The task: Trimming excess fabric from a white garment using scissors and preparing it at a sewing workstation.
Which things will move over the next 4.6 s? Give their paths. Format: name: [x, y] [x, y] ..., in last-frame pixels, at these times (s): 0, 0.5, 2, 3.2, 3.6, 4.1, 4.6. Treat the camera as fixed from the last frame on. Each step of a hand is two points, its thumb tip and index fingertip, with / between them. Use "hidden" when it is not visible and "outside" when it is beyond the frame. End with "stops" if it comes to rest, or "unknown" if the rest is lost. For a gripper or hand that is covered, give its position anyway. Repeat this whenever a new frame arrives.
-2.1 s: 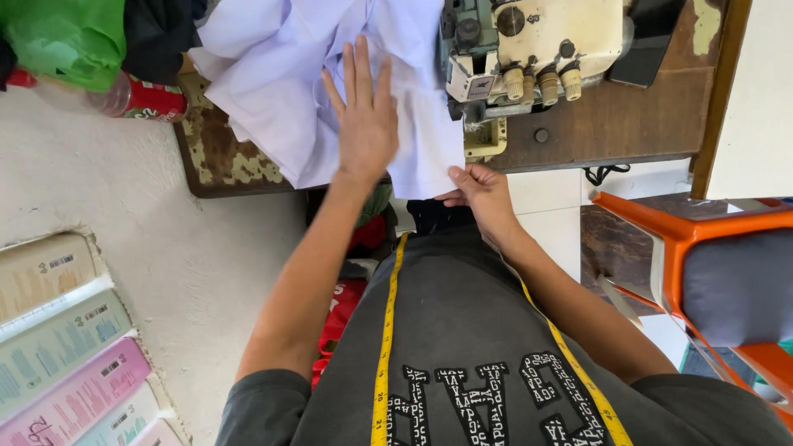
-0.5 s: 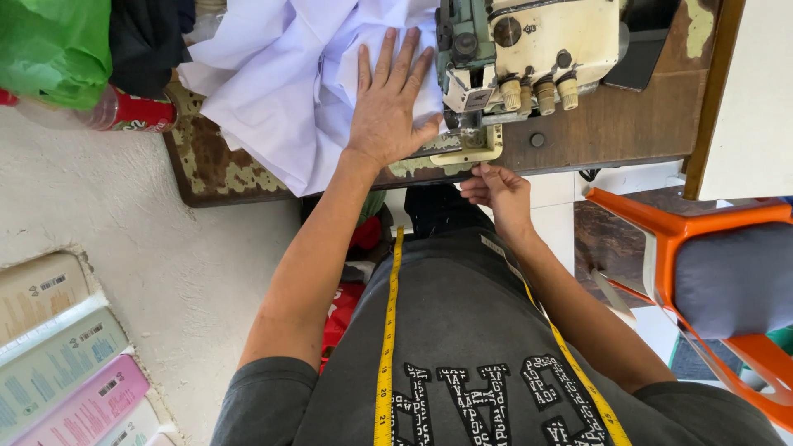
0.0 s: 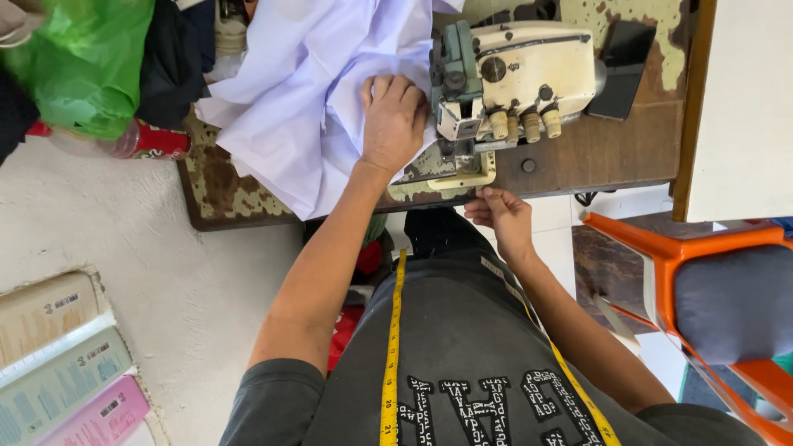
white garment: [320, 99] [317, 98] [301, 236] [372, 309] [544, 289] [706, 252] [772, 225]
orange plastic chair with gray cushion: [725, 307] [725, 307] [725, 307] [725, 307] [725, 307] [765, 332] [762, 338]
left hand: [422, 106]/[419, 105] [409, 83]/[407, 89] [168, 331]/[185, 344] [309, 316]/[310, 324] [518, 285]/[522, 299] [680, 257]/[666, 261] [792, 203]/[768, 208]
right hand: [487, 190]/[476, 194] [457, 193]/[448, 193] [603, 167]/[588, 166] [453, 279]/[436, 286] [589, 276]/[578, 260] outside outside

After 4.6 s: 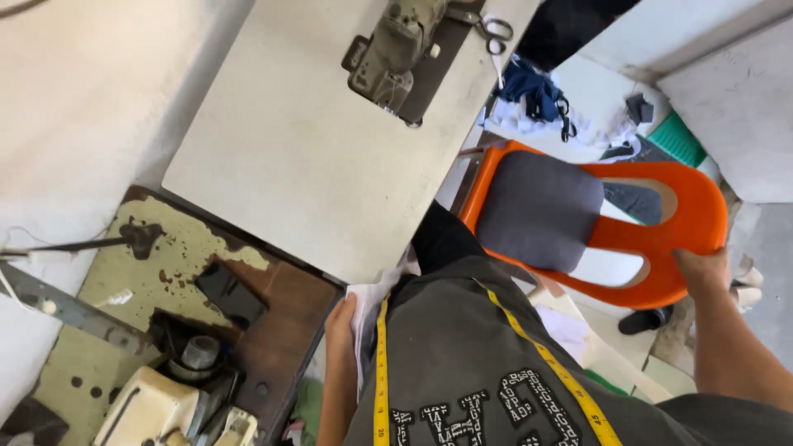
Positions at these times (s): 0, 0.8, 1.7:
white garment: [369, 310] [395, 255] [518, 283]
left hand: [354, 298]/[364, 294] [371, 234]/[377, 232] [491, 305]/[471, 285]
right hand: [678, 258]/[705, 253] [422, 162]/[420, 174] [512, 244]/[511, 249]

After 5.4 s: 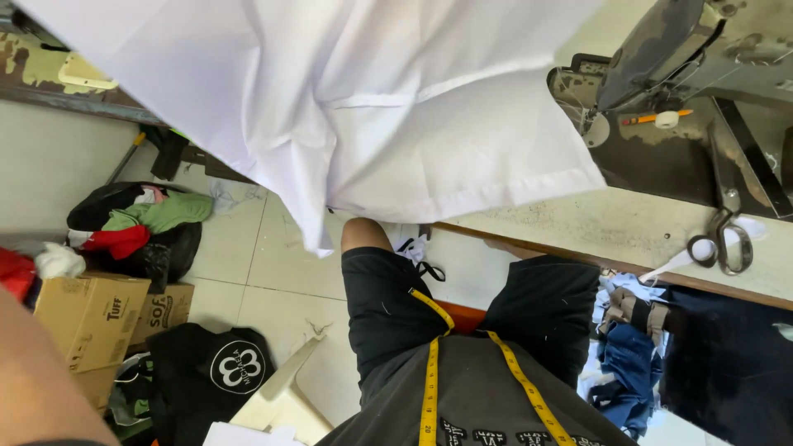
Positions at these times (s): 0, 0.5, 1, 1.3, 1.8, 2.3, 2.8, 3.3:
white garment: hidden hidden [308, 142] [410, 214] [394, 258] [397, 312] [341, 331] [354, 329]

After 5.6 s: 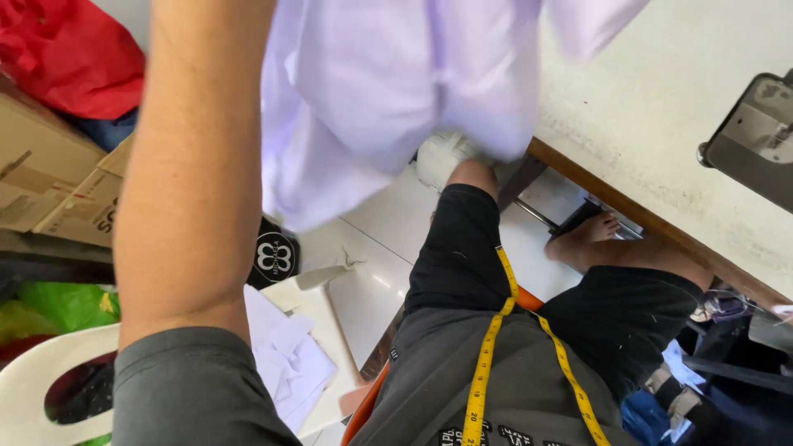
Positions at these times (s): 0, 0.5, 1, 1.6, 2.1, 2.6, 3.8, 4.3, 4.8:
white garment: hidden hidden [503, 251] [503, 242] [526, 259] [503, 243] [474, 84] [523, 1] outside

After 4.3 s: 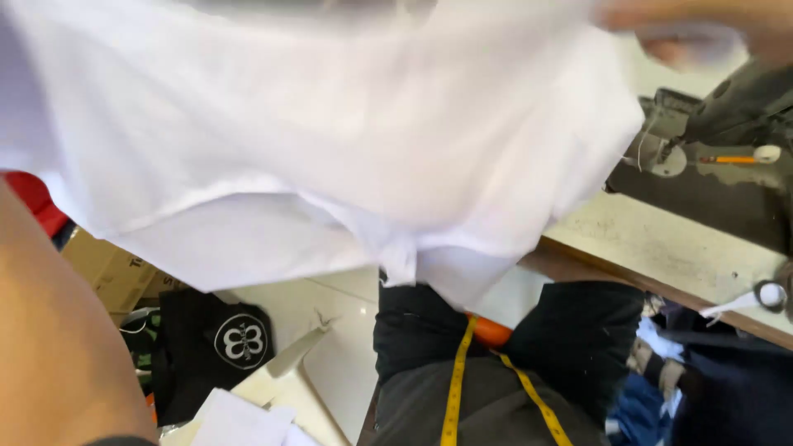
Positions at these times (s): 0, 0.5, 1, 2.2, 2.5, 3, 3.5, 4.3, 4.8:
white garment: [385, 100] [398, 32] [468, 70] [469, 58] [457, 59] [449, 61] [450, 74] [440, 76] [443, 84]
metal tailor's scissors: [778, 282] [778, 282] [778, 282] [778, 282] [778, 282] [778, 282] [778, 282] [790, 278] [615, 348]

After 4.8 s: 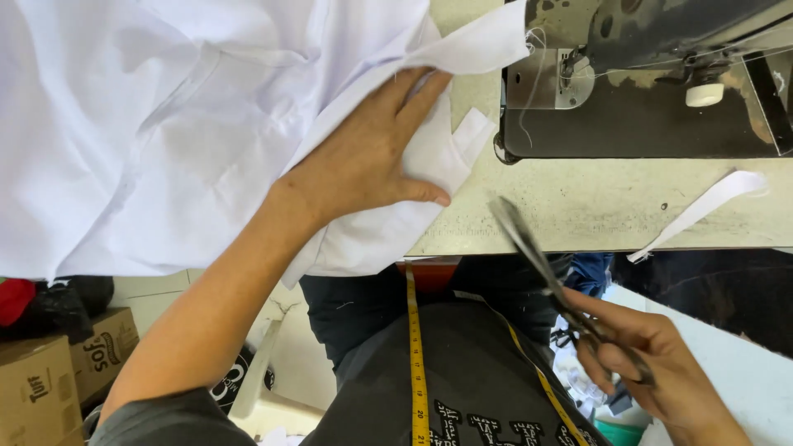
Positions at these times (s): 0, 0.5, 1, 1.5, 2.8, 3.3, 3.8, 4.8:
white garment: [223, 130] [232, 123] [234, 122] [231, 122] [232, 117] [225, 113] [194, 124] [244, 190]
metal tailor's scissors: [560, 295] [528, 239] [524, 235] [503, 228] [483, 232] [485, 225] [697, 155] outside
left hand: [449, 206]/[446, 72] [440, 207]/[420, 113] [444, 204]/[431, 87] [444, 204]/[418, 119] [442, 202]/[414, 105] [445, 200]/[416, 112] [533, 254]/[527, 192] [252, 313]/[172, 358]
right hand: [596, 348]/[568, 287] [552, 299]/[538, 239] [545, 306]/[536, 236] [519, 301]/[517, 234] [492, 293]/[495, 233] [503, 285]/[504, 232] [665, 194]/[702, 153] [380, 172]/[329, 121]

